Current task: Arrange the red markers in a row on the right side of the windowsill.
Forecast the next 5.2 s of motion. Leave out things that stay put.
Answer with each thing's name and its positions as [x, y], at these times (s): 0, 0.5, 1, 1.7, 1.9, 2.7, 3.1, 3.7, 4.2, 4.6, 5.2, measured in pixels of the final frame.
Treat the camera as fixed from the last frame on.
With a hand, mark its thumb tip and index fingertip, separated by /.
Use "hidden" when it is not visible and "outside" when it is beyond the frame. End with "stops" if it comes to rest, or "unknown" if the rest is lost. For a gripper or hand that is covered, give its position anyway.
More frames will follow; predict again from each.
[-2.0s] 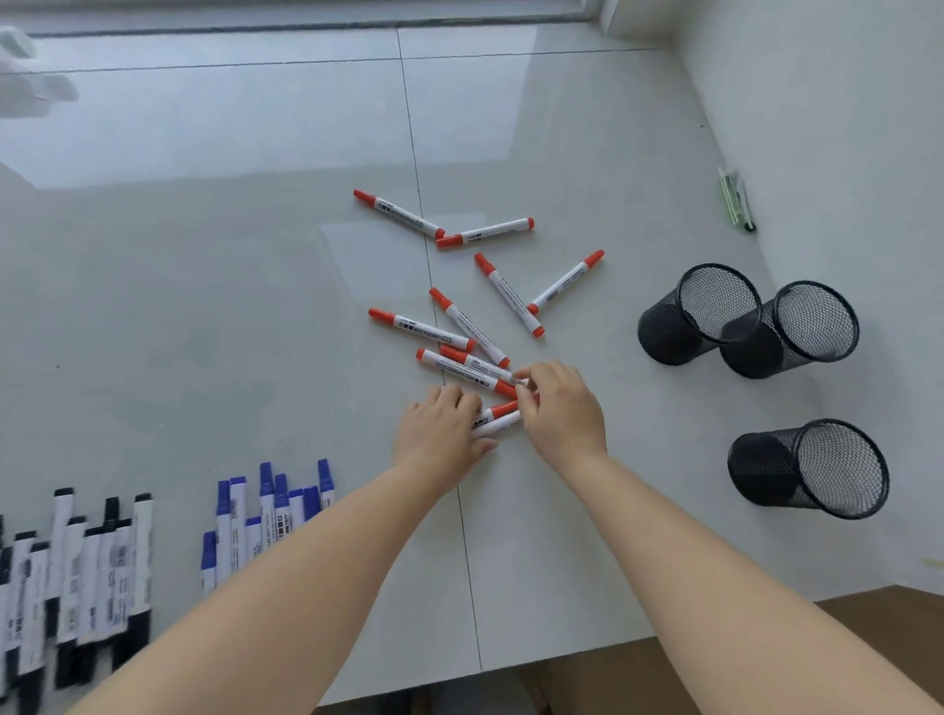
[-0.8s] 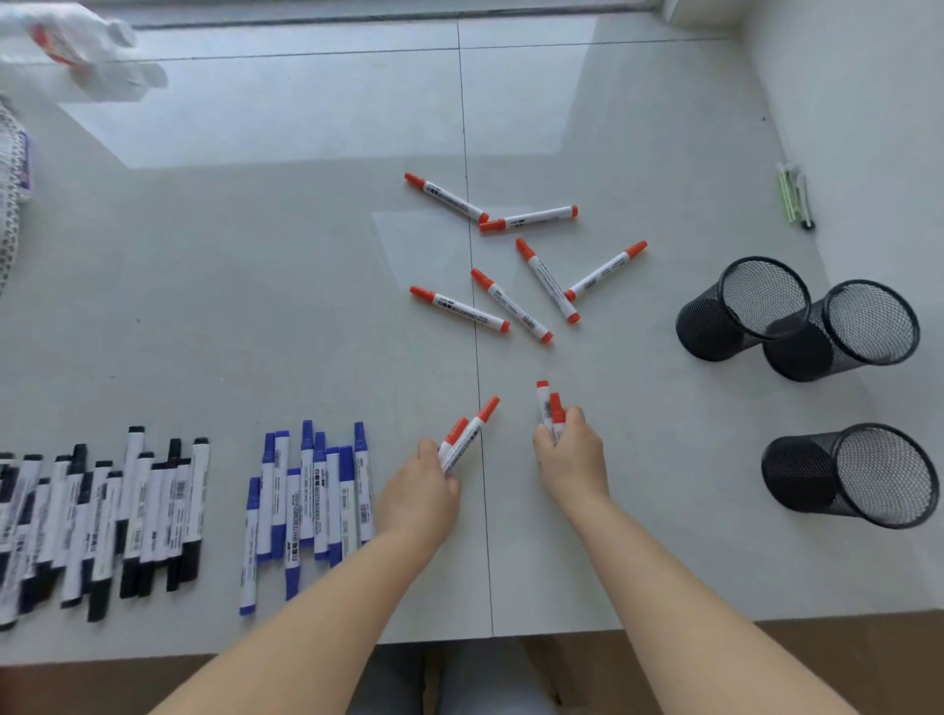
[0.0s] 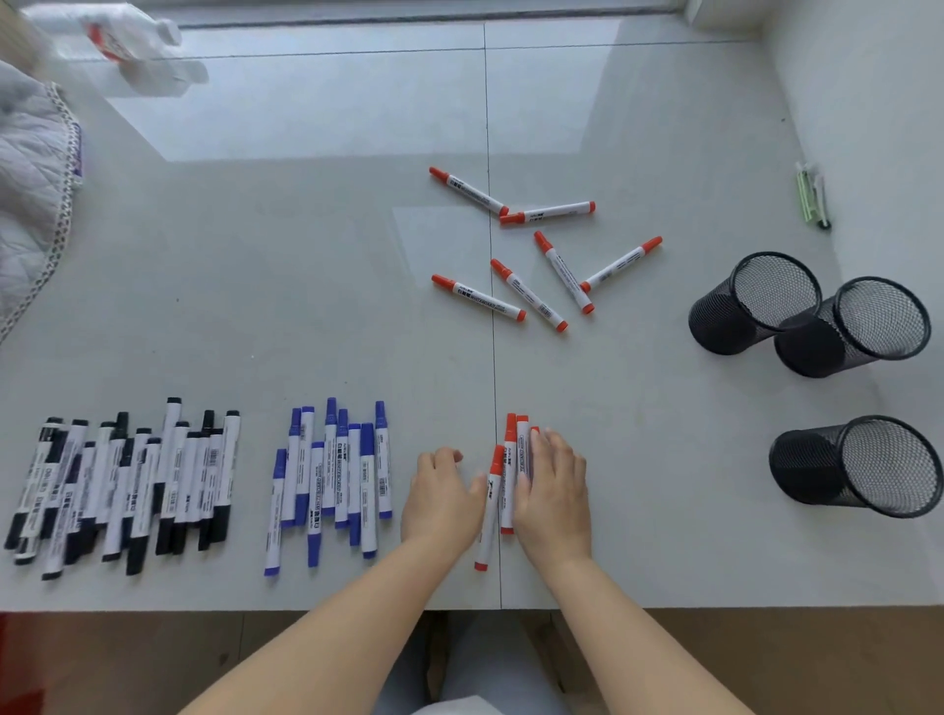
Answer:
bunch of red-capped markers: [525, 457] [533, 488] [533, 488] [533, 488] [533, 488] [533, 488] [533, 488] [526, 478] stops
red-capped white marker: [478, 298] [479, 299] [489, 268] [451, 184] [446, 183] [460, 312] [441, 440] [470, 465] [462, 467] [458, 469] [469, 480]
red-capped white marker: [528, 295] [528, 295] [528, 295] [468, 176] [470, 165] [476, 304] [454, 433] [483, 467] stops
red-capped white marker: [469, 192] [469, 192] [469, 192] [469, 192] [479, 199] [457, 347] [438, 476] [478, 493] [482, 481] stops
red-capped white marker: [563, 271] [562, 268] [582, 231] [587, 199] [547, 202] [618, 392] [592, 480] [545, 469] [543, 464] [543, 465] [545, 476]
red-capped white marker: [621, 264] [621, 264] [621, 264] [594, 197] [551, 204] [621, 398] [599, 488] [555, 473] stops
red-capped white marker: [547, 212] [547, 212] [547, 212] [547, 212] [532, 217] [629, 418] [607, 489] [564, 462] [566, 457] [566, 459] [572, 463]
left hand: [478, 463]/[455, 442] [467, 286]/[425, 298] [491, 264]/[484, 267] [465, 193]/[450, 197] [470, 179]/[458, 181] [462, 326]/[458, 297] [461, 449]/[451, 450] [488, 484]/[455, 436] [482, 479]/[457, 428] [484, 473]/[462, 427] [506, 458]/[484, 421]
right hand: [521, 467]/[537, 427] [593, 289]/[591, 284] [582, 241]/[592, 245] [585, 214]/[592, 215] [548, 214]/[554, 213] [606, 412]/[610, 425] [576, 484]/[582, 484] [544, 483]/[577, 444] [541, 473]/[580, 439] [534, 475]/[569, 436] [561, 469]/[585, 430]

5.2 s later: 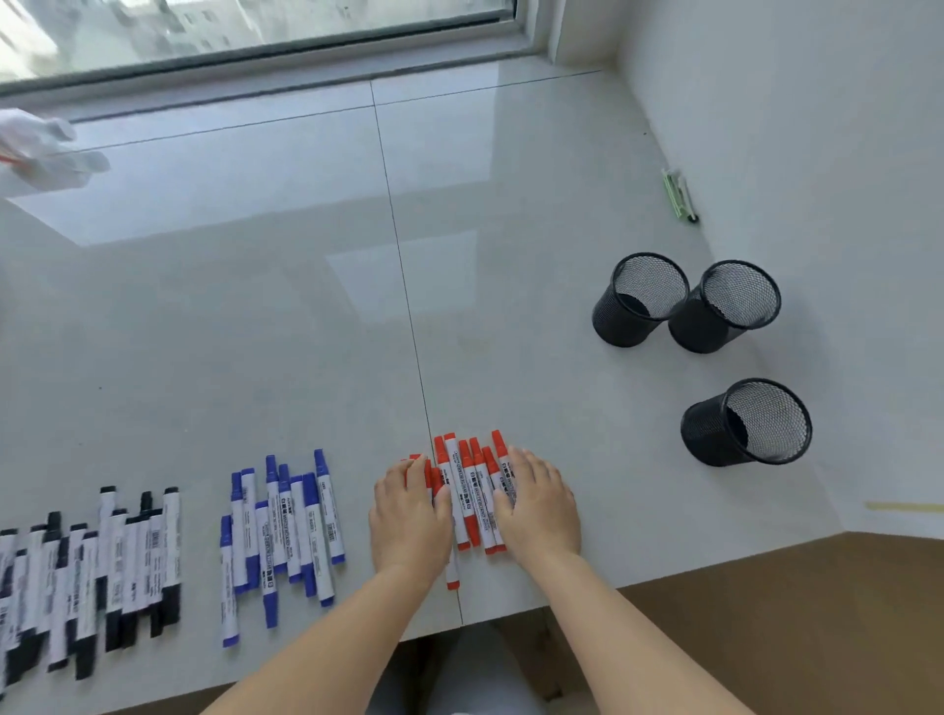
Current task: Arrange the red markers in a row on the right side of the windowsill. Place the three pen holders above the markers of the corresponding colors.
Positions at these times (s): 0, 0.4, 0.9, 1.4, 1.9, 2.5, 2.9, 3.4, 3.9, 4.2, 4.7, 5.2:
black mesh pen holder: [640, 299] [640, 299] [640, 299] [636, 296] [441, 321] [253, 364] [250, 374] [246, 382] stops
black mesh pen holder: [746, 423] [746, 423] [752, 422] [727, 399] [548, 346] [359, 351] [352, 356] [345, 361] stops
black mesh pen holder: [724, 305] [724, 305] [724, 305] [724, 305] [724, 305] [724, 305] [724, 305] [724, 305] [724, 305] [720, 303] [550, 304] [465, 341]
bunch of red-capped markers: [447, 509] [444, 528] stops
red-capped white marker: [413, 509] [403, 537] stops
red-capped white marker: [419, 494] [414, 528] stops
red-capped white marker: [431, 509] [427, 531] stops
left hand: [443, 480]/[419, 449] [485, 419]/[479, 380] [620, 354]/[588, 295] [642, 332]/[612, 282] [468, 354]/[424, 308] [290, 391]/[240, 363] [287, 402]/[236, 373] [288, 443]/[281, 424] [498, 390]/[460, 344] [505, 406]/[466, 352] [465, 411]/[440, 378] [397, 431]/[392, 402]
right hand: [496, 480]/[514, 439] [645, 469]/[657, 460] [692, 423]/[760, 442] [673, 404]/[737, 410] [504, 372]/[563, 349] [333, 389]/[381, 345] [326, 390]/[370, 346] [458, 408]/[498, 377] [678, 345]/[745, 351] [678, 319]/[744, 311] [515, 332]/[564, 299] [440, 372]/[482, 329]

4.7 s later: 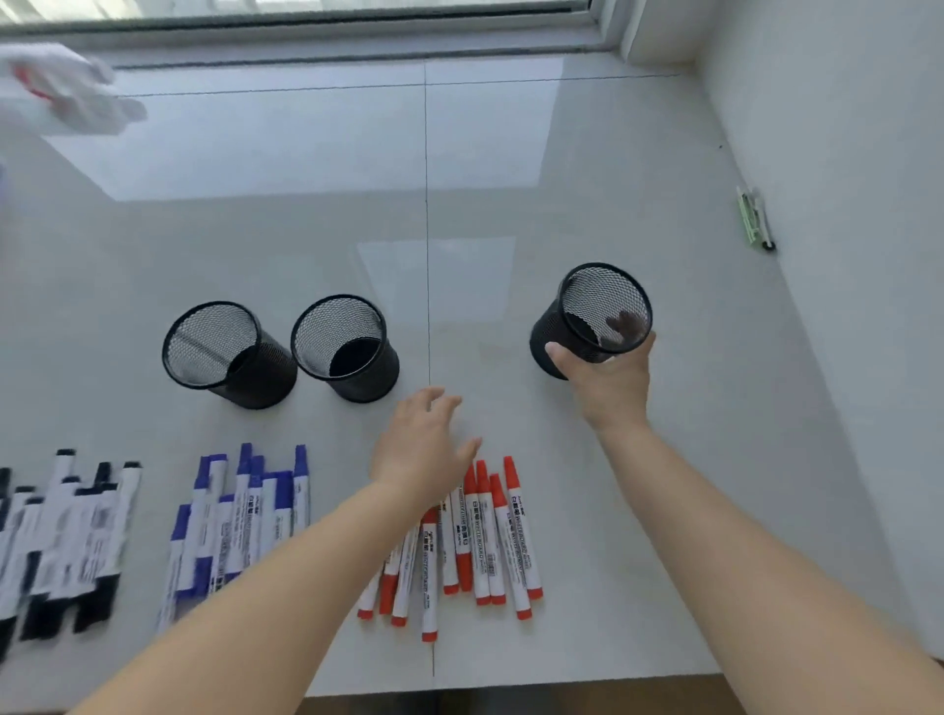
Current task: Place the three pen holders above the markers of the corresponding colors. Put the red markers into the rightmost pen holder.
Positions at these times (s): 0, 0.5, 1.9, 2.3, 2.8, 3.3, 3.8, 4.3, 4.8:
black mesh pen holder: [593, 318] [487, 347] [470, 477] stops
red-capped white marker: [370, 593] [370, 593] [367, 540] [346, 529] [340, 514] [345, 504] [350, 390] [418, 348] [456, 360]
red-capped white marker: [391, 578] [391, 578] [384, 510] [360, 500] [355, 486] [324, 476] [326, 349] [381, 299] [426, 324]
red-capped white marker: [406, 575] [406, 575] [396, 560] [368, 550] [374, 532] [356, 517] [360, 399] [424, 346] [460, 358]
red-capped white marker: [510, 547] [510, 547] [502, 514] [507, 501] [524, 489] [542, 453] [544, 286] [543, 336] [523, 368]
red-capped white marker: [522, 528] [522, 528] [511, 507] [515, 499] [534, 484] [542, 452] [556, 297] [549, 345] [532, 378]
left hand: [476, 428]/[453, 385] [393, 438]/[394, 404] [392, 523]/[358, 497] [374, 508]/[352, 518] [374, 495]/[350, 495] [372, 471]/[369, 498] [384, 345]/[372, 370] [440, 292]/[435, 314] [473, 330]/[473, 342]
right hand: [547, 344]/[611, 315] [454, 378]/[509, 336] [498, 503]/[526, 485] [506, 496]/[532, 482] [511, 480]/[537, 477] [527, 434]/[537, 482] [543, 239]/[534, 263] [520, 306]/[507, 321] [528, 325]/[519, 340]

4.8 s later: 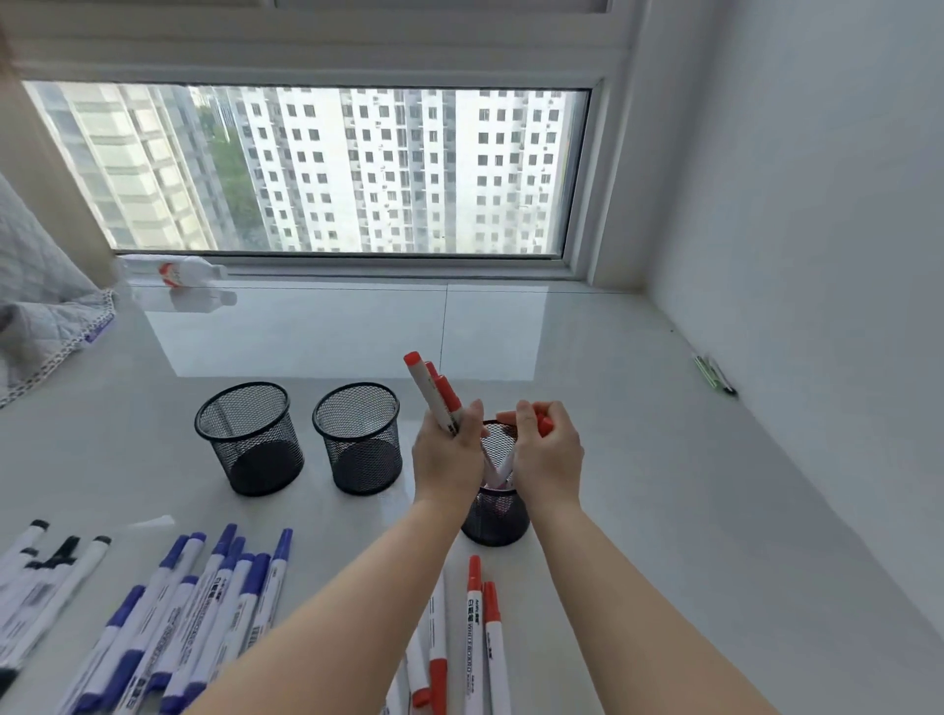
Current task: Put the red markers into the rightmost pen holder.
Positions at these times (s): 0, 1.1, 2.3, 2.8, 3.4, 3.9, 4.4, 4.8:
bunch of red-capped markers: [411, 671] [414, 655] [354, 636] [358, 630] [366, 437] [425, 395] [448, 450] [470, 456]
bunch of red-capped markers: [474, 634] [487, 655] [578, 601] [538, 409] [521, 451] [513, 483] stops
red-capped white marker: [459, 414] [474, 471] [474, 471] [474, 471] hidden hidden hidden hidden
red-capped white marker: [434, 397] [468, 478] [468, 478] [468, 478] hidden hidden hidden hidden
red-capped white marker: [462, 420] [472, 453] [472, 453] [472, 453] hidden hidden hidden hidden
red-capped white marker: [496, 649] [502, 711] [570, 643] [523, 432] [504, 476] hidden hidden hidden
red-capped white marker: [519, 448] [508, 491] [508, 491] [508, 491] hidden hidden hidden hidden
red-capped white marker: [527, 444] [507, 464] [507, 464] [507, 464] hidden hidden hidden hidden
left hand: [474, 398]/[473, 414] [461, 585]/[382, 542] [366, 570]/[354, 560] [372, 555]/[365, 553] [414, 372]/[406, 408] [461, 346]/[462, 379] [474, 428]/[485, 452] [496, 425]/[480, 409]
right hand: [522, 396]/[514, 412] [493, 573]/[519, 569] [536, 533]/[547, 564] [532, 357]/[517, 392] [496, 434]/[491, 444] [510, 463]/[500, 451] [523, 458]/[515, 445] [524, 443]/[502, 428]

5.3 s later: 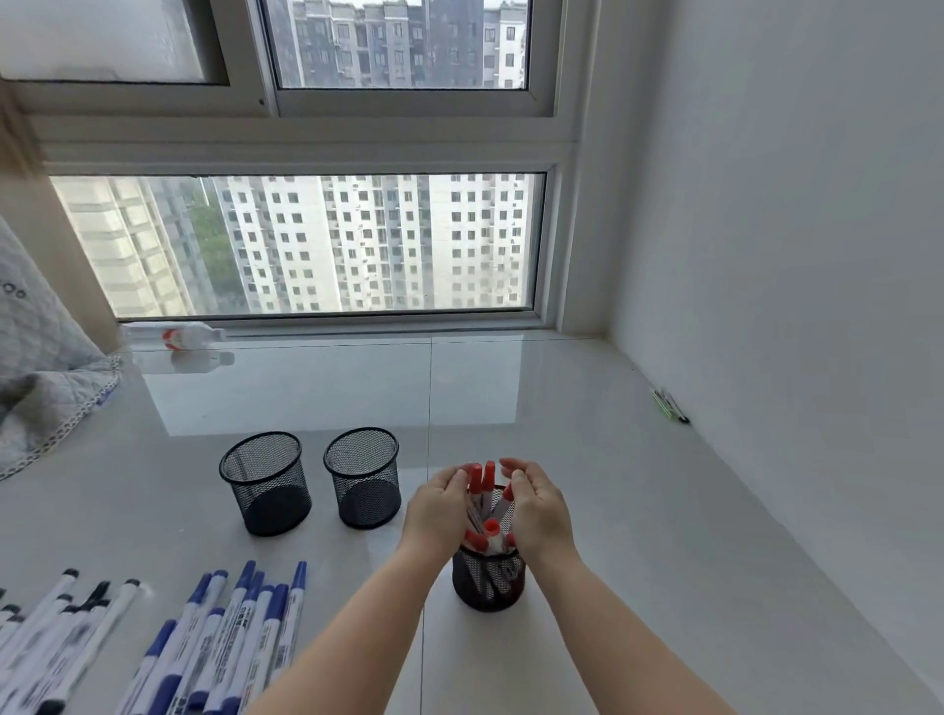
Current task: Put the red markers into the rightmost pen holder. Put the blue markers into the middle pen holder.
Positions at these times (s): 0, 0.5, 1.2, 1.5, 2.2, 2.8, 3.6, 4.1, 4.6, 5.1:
black mesh pen holder: [363, 478] [363, 478] [363, 478] [363, 478] [363, 478] [363, 478] [363, 478] [355, 573] [352, 603] [351, 594]
bunch of blue-capped markers: [177, 646] [177, 646] [185, 638] [196, 630] [196, 602] [176, 563] [228, 448] [253, 478] [314, 524] [341, 508]
bunch of blue-capped markers: [274, 631] [274, 631] [274, 631] [275, 656] [303, 643] [346, 555] [392, 411] [391, 532] [389, 550] [405, 532]
left hand: [460, 469]/[483, 467] [447, 476]/[441, 468] [163, 640]/[155, 619] [196, 620]/[161, 607] [177, 629]/[156, 632] [175, 587]/[161, 596] [240, 425]/[243, 444] [265, 443]/[272, 468] [328, 505]/[341, 513] [369, 501]/[349, 498]
right hand: [518, 469]/[495, 461] [500, 465]/[501, 444] [278, 605]/[290, 585] [247, 614]/[302, 572] [289, 623]/[334, 595] [328, 543]/[330, 544] [380, 404]/[381, 421] [382, 500]/[383, 513] [389, 520]/[388, 523] [398, 505]/[413, 491]

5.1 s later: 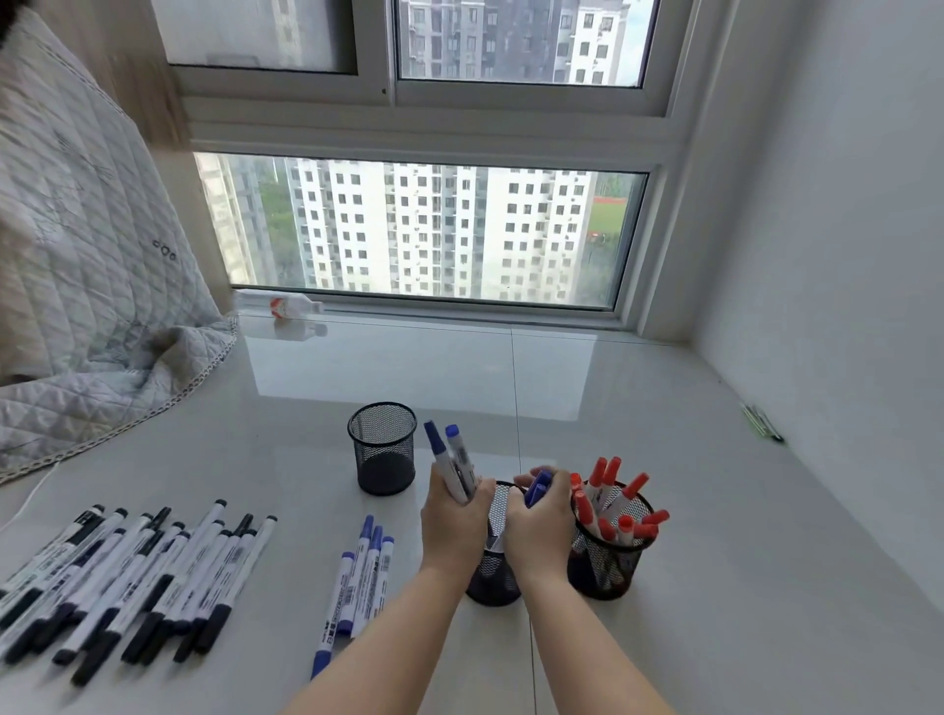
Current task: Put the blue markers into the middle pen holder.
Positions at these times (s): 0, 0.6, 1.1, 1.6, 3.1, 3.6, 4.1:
bunch of blue-capped markers: [462, 479] [478, 516] stops
bunch of blue-capped markers: [524, 509] [512, 506] [500, 503] stops
pair of blue-capped markers: [344, 594] [344, 594] [321, 601] [302, 573] [423, 433] [435, 445] [418, 454]
pair of blue-capped markers: [375, 582] [374, 589] [374, 595] [393, 559] [523, 501] [521, 502] [515, 509]
left hand: [489, 477]/[473, 471] [397, 490]/[404, 485] [355, 557]/[322, 552] [329, 574]/[311, 569] [441, 414]/[450, 453] [457, 430]/[468, 464] [436, 436]/[451, 476]
right hand: [514, 484]/[529, 473] [484, 476]/[492, 454] [383, 547]/[390, 531] [392, 571]/[408, 555] [505, 485]/[506, 500] [521, 483]/[513, 467] [517, 485]/[519, 473]

